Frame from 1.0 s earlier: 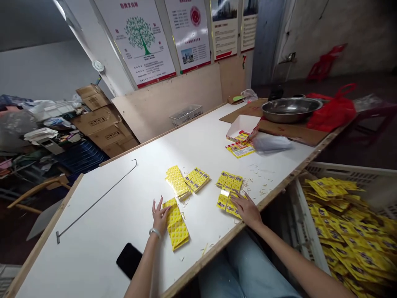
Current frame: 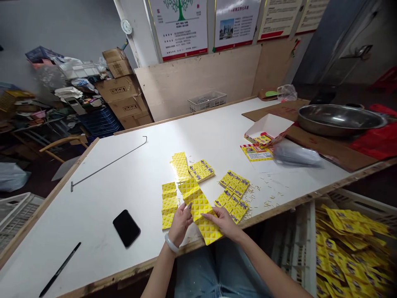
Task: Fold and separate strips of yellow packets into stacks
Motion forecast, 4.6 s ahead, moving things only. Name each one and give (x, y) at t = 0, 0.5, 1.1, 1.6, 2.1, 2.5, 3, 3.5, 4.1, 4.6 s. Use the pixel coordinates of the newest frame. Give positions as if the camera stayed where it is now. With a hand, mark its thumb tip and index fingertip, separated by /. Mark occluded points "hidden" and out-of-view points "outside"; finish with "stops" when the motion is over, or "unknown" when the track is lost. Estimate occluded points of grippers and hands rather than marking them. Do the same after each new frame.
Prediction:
yellow patterned creased strip: (200, 210) (205, 216) (206, 218) (206, 219) (206, 219) (204, 213) (200, 209) (201, 209) (203, 211) (206, 216)
yellow strip with purple pictures: (231, 206) (228, 204) (230, 206) (230, 206) (230, 206) (230, 206) (230, 206) (230, 206) (230, 206) (218, 206)
left hand: (191, 204)/(189, 196) (198, 208)/(195, 202) (196, 206)/(196, 209) (196, 206)/(196, 209) (197, 207)/(196, 208) (201, 214)/(198, 204) (201, 213)/(201, 217) (201, 212)/(201, 216) (199, 211)/(199, 206) (197, 204)/(197, 205)
right hand: (204, 215)/(201, 217) (221, 204)/(219, 200) (201, 206)/(197, 204) (201, 204)/(198, 204) (198, 202)/(200, 203) (229, 182)/(231, 179) (205, 214)/(201, 212) (204, 209)/(203, 211) (240, 186)/(244, 183) (222, 200)/(222, 202)

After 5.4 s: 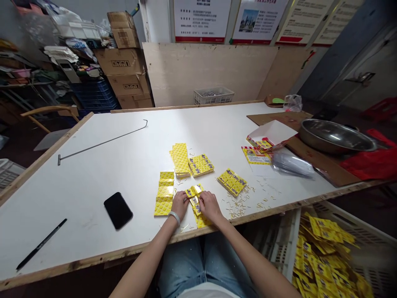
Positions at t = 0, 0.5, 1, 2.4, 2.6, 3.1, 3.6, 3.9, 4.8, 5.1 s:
yellow strip with purple pictures: (197, 200) (195, 199) (197, 201) (210, 207) (210, 208) (206, 207) (202, 206) stops
left hand: (189, 198)/(192, 197) (187, 199)/(189, 194) (194, 198)/(196, 195) (198, 205)/(202, 199) (198, 207)/(202, 198) (197, 224)/(199, 212) (199, 216)/(202, 208) (198, 216)/(202, 212) stops
right hand: (201, 199)/(199, 200) (202, 197)/(199, 198) (200, 198)/(199, 194) (213, 215)/(210, 201) (214, 218)/(210, 211) (205, 211)/(207, 215) (204, 214)/(206, 214) (206, 217)/(208, 216) (208, 216)/(210, 217) (206, 207)/(208, 207)

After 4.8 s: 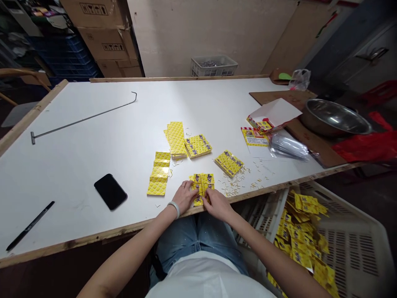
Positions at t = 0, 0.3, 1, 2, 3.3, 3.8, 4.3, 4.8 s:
right hand: (205, 196)/(206, 197) (203, 188)/(205, 188) (201, 188)/(202, 192) (201, 185)/(201, 183) (205, 191)/(202, 182) (205, 196)/(203, 196) (206, 199)/(202, 192) (207, 195)/(204, 193)

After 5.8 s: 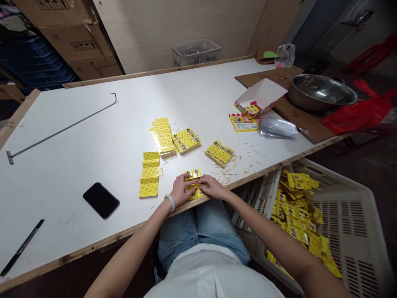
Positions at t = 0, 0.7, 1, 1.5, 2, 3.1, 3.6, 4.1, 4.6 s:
yellow patterned creased strip: (194, 185) (192, 185) (191, 185) (192, 185) (193, 183) (311, 242) hidden hidden hidden
yellow strip with purple pictures: (195, 184) (193, 185) (193, 185) (193, 184) (195, 182) (312, 241) hidden hidden hidden
yellow patterned creased strip: (150, 175) (150, 175) (150, 175) (150, 175) (150, 175) (150, 175) (150, 175) (150, 177) (185, 182)
left hand: (195, 189)/(198, 180) (182, 192)/(188, 181) (188, 191)/(190, 184) (190, 190)/(195, 187) (191, 190)/(195, 186) (175, 173)/(180, 161) (149, 166)/(147, 161) (140, 163)/(143, 162) (179, 168)/(180, 170)
right hand: (201, 187)/(196, 186) (200, 189)/(195, 185) (199, 190)/(195, 185) (198, 187)/(194, 189) (197, 188)/(193, 177) (320, 244)/(315, 238) unknown

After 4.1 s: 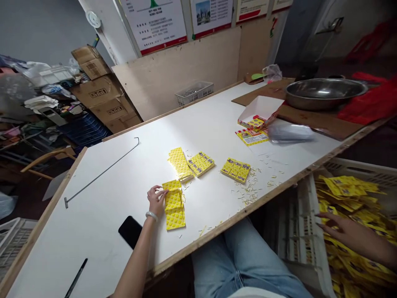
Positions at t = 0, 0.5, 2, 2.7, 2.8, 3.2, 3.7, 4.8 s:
yellow patterned creased strip: (174, 205) (208, 206) (213, 204) (211, 203) (210, 201) stops
left hand: (164, 192)/(166, 191) (200, 191)/(201, 193) (203, 194)/(204, 197) (203, 198)/(200, 193) (211, 206)/(205, 197) (213, 206)/(213, 210) (212, 207)/(213, 211) (203, 195)/(202, 186)
right hand: (316, 221)/(317, 216) (233, 189)/(230, 182) (206, 192)/(203, 192) (216, 177)/(217, 175) (221, 184)/(218, 180) (218, 205)/(213, 204) (212, 202)/(215, 205) (235, 167)/(239, 175)

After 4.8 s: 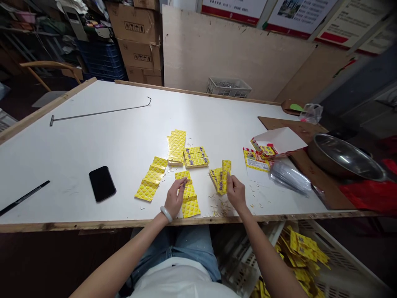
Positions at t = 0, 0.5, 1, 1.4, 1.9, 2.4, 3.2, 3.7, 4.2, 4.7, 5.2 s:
yellow patterned creased strip: (188, 195) (183, 192) (183, 192) (184, 196) (181, 199) (179, 200) (173, 196) (172, 197) (171, 196) (177, 193) (178, 192)
yellow strip with purple pictures: (223, 177) (195, 189) (195, 192) (200, 198) (188, 191) (184, 190) (183, 190) (182, 191) (184, 190) stops
left hand: (184, 186)/(188, 178) (192, 181)/(191, 170) (196, 185)/(194, 176) (186, 188)/(182, 178) (183, 186)/(184, 187) (183, 186)/(183, 188) (184, 195)/(184, 195) stops
right hand: (228, 178)/(226, 187) (198, 193)/(191, 204) (197, 189)/(195, 190) (200, 179)/(201, 185) (187, 182)/(189, 183) (186, 184)/(188, 184) (187, 184)/(188, 184) (188, 188)/(188, 187) (185, 196)/(190, 185) (190, 198)/(191, 191) (190, 197)/(188, 187)

